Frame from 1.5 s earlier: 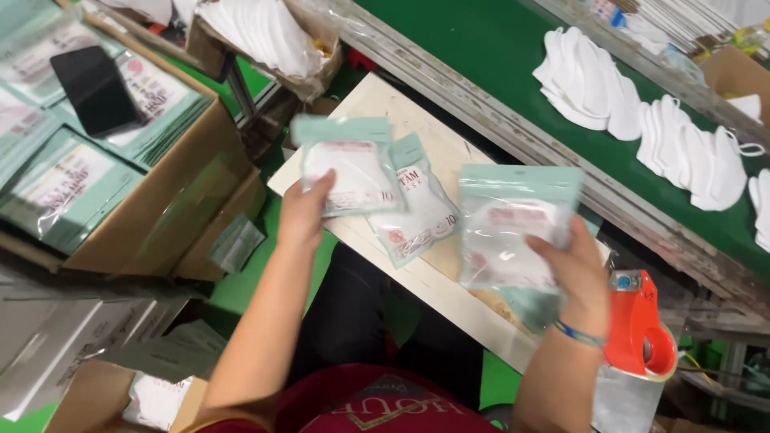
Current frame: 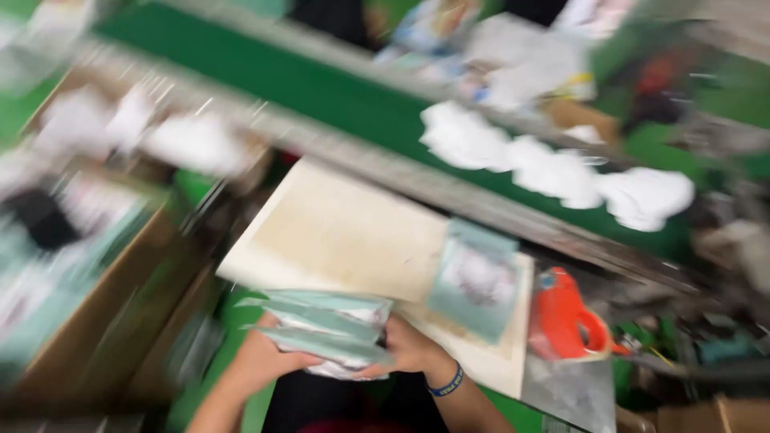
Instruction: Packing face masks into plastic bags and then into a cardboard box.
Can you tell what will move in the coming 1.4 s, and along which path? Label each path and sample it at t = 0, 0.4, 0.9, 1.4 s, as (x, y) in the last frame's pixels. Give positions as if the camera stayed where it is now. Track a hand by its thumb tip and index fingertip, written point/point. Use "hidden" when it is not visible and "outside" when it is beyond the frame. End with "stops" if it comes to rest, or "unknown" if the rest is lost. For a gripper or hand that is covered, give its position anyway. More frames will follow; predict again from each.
teal bag of white masks: (322, 351) outside outside outside
teal bag of white masks: (322, 330) outside hidden hidden
teal bag of white masks: (327, 310) outside hidden hidden
left hand: (312, 359)/(296, 298) outside outside outside
right hand: (357, 378)/(344, 311) (278, 422)/(237, 393) (307, 384)/(285, 366) (312, 398)/(295, 373)

